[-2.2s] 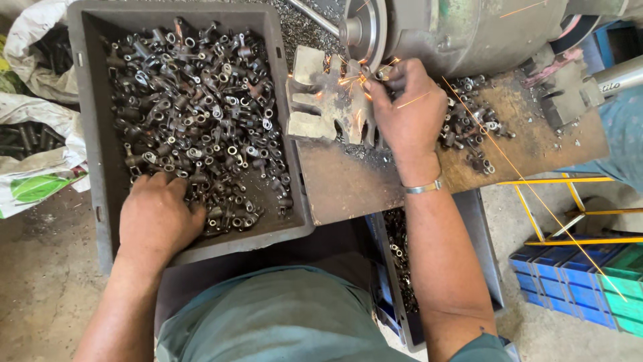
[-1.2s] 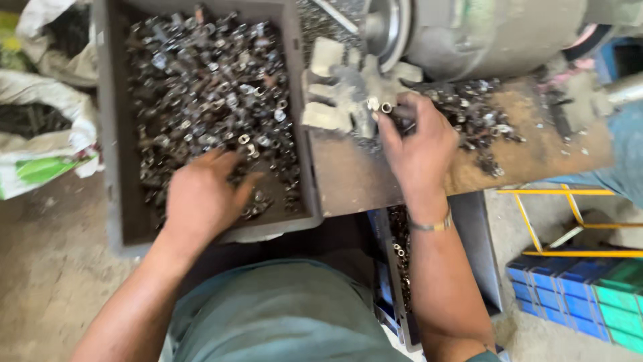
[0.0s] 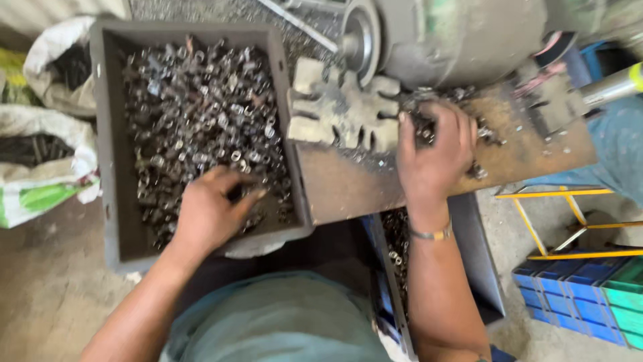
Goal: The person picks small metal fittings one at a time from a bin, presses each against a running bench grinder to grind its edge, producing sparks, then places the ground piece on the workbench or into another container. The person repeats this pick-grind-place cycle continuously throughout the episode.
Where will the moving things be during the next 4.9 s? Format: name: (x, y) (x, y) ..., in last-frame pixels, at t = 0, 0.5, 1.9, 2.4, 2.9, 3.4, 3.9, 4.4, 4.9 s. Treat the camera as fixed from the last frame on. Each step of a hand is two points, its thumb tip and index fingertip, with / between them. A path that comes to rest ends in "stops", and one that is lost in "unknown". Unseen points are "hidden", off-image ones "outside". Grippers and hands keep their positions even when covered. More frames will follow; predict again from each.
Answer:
small metal fitting: (247, 189) (367, 135) hidden hidden hidden hidden hidden hidden hidden
small metal fitting: hidden hidden (251, 183) (383, 112) (376, 89) (362, 87) hidden hidden hidden
small metal fitting: hidden hidden hidden hidden hidden hidden (303, 180) (386, 113) (378, 93)
left hand: (259, 195)/(255, 179) (311, 190)/(300, 166) (263, 187)/(260, 188) (258, 184)/(245, 174) (215, 195)/(190, 194) (230, 188)/(217, 169) (298, 167)/(300, 155) (218, 214)/(204, 194) (208, 233)/(208, 202)
right hand: (395, 118)/(417, 109) (362, 144)/(380, 127) (371, 152)/(390, 142) (375, 119)/(394, 98) (368, 96)/(390, 90) (348, 96)/(372, 89) (300, 190)/(318, 169) (373, 115)/(395, 105) (371, 100)/(397, 95)

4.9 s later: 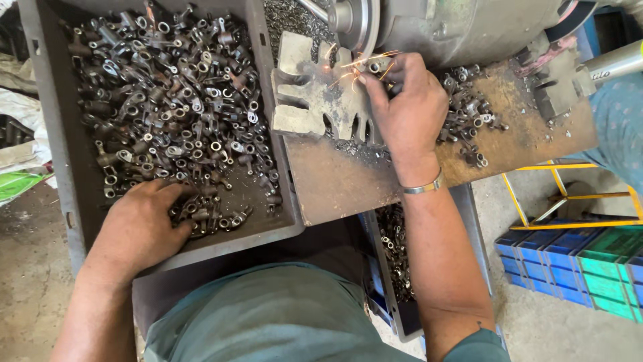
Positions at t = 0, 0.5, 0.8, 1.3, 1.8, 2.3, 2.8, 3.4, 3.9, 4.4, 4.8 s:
small metal fitting: hidden hidden hidden (375, 85) (369, 69) (366, 71) hidden hidden hidden hidden hidden
small metal fitting: hidden hidden hidden hidden hidden hidden (298, 180) (368, 71) (372, 65) hidden hidden
small metal fitting: hidden hidden hidden hidden hidden hidden hidden hidden hidden (266, 173) (320, 161)
left hand: (190, 225)/(187, 190) (176, 196)/(163, 169) (238, 192)/(246, 155) (218, 185)/(201, 171) (214, 206)/(195, 194) (208, 211)/(206, 188) (289, 170)/(281, 165) (252, 210)/(242, 195) (247, 216)/(243, 200) (263, 180)/(262, 168) (297, 174)/(303, 153)
right hand: (365, 76)/(395, 71) (364, 78)/(390, 63) (292, 205)/(310, 171) (359, 86)/(384, 71) (358, 76)/(388, 71) (350, 75)/(375, 61) (284, 196)/(306, 166) (356, 77)/(383, 70) (358, 73)/(390, 65) (383, 130)/(403, 120) (316, 170)/(337, 143)

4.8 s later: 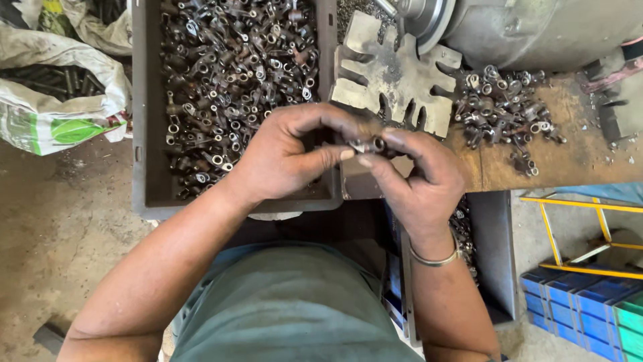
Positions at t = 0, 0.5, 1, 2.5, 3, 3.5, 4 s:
small metal fitting: (373, 145) (430, 70) (435, 66) hidden hidden hidden hidden
small metal fitting: hidden hidden hidden (434, 88) (437, 64) (432, 74) hidden
left hand: (350, 152)/(359, 133) (257, 182)/(246, 168) (252, 197)/(245, 174) (314, 134)/(316, 99) (316, 160)/(315, 146) (309, 164)/(307, 151) (302, 167)/(299, 155)
right hand: (366, 155)/(392, 130) (415, 76)/(443, 75) (424, 72)/(458, 69) (415, 87)/(440, 78) (420, 73)/(455, 67) (422, 84)/(437, 84) (464, 98)/(503, 69)

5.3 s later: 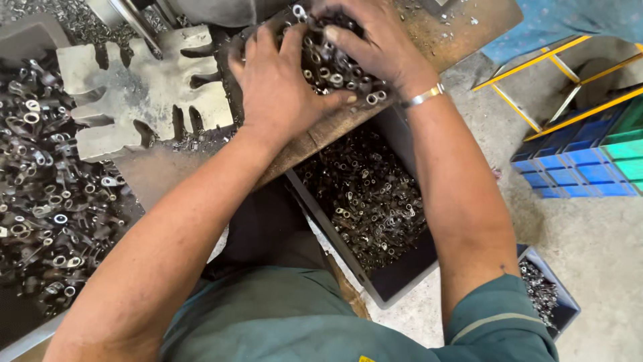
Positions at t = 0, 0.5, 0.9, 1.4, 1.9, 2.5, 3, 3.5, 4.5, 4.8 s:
small metal fitting: hidden hidden hidden hidden hidden (149, 254) (208, 50) (206, 52) (244, 59) (257, 61)
small metal fitting: hidden hidden hidden hidden hidden hidden hidden hidden (138, 177) (194, 144)
left hand: (350, 100)/(300, 23) (424, 254)/(428, 219) (224, 221)/(214, 211) (87, 115)/(35, 68) (74, 147)/(66, 124) (185, 254)/(188, 187) (49, 170)/(44, 135) (64, 162)/(38, 149) (130, 176)/(131, 164) (167, 168)/(161, 144)
right hand: (327, 43)/(319, 17) (477, 143)/(465, 129) (359, 195)/(366, 193) (260, 256)/(260, 249) (226, 250)/(219, 247) (201, 256)/(185, 238) (216, 64)/(228, 32) (220, 70)/(233, 46) (228, 103)/(236, 79) (214, 151)/(213, 127)

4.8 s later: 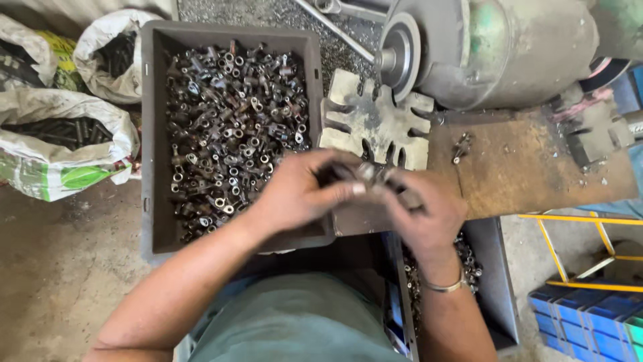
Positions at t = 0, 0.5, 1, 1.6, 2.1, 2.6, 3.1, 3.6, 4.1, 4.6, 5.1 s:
small metal fitting: (372, 174) (409, 114) (400, 108) hidden hidden hidden hidden hidden hidden hidden hidden
small metal fitting: hidden hidden hidden (353, 158) (409, 109) (400, 103) hidden hidden hidden hidden hidden
small metal fitting: hidden hidden hidden hidden hidden hidden (350, 154) (414, 111) (407, 114) (401, 112) hidden
small metal fitting: hidden hidden hidden hidden hidden hidden hidden hidden hidden (265, 121) (328, 170)
left hand: (347, 182)/(346, 162) (269, 112)/(258, 92) (278, 95)/(267, 91) (334, 160)/(337, 138) (263, 103)/(253, 87) (256, 91)/(241, 71) (336, 145)/(344, 130) (265, 143)/(248, 129) (254, 157)/(239, 140) (272, 134)/(266, 120) (316, 170)/(321, 155)
right hand: (377, 185)/(394, 170) (397, 122)/(422, 118) (390, 114)/(416, 107) (371, 162)/(392, 145) (397, 114)/(423, 112) (388, 114)/(411, 104) (349, 167)/(371, 146) (404, 119)/(426, 113) (398, 123)/(423, 120) (391, 119)/(416, 110) (330, 182)/(347, 162)

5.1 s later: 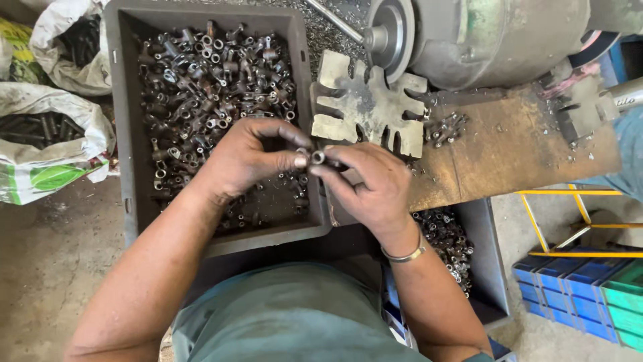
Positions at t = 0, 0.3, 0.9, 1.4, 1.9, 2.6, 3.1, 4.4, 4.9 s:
small metal fitting: (318, 157) (401, 112) (402, 86) (434, 102) hidden hidden hidden hidden hidden
small metal fitting: hidden hidden hidden (282, 137) (375, 129) (406, 85) hidden hidden hidden
small metal fitting: hidden hidden hidden hidden hidden (265, 99) (378, 107) hidden hidden
left hand: (305, 158)/(309, 142) (257, 149)/(256, 133) (233, 160)/(231, 156) (281, 158)/(292, 128) (285, 134)/(284, 102) (255, 108)/(250, 98) (261, 119)/(267, 102) (270, 110)/(256, 85) (221, 116)/(206, 95)
right hand: (320, 169)/(338, 148) (389, 114)/(411, 98) (391, 94)/(418, 86) (402, 121)/(426, 113) (356, 135)/(375, 119) (397, 92)/(426, 86) (378, 112)/(397, 106) (384, 113)/(410, 93) (388, 99)/(411, 96)

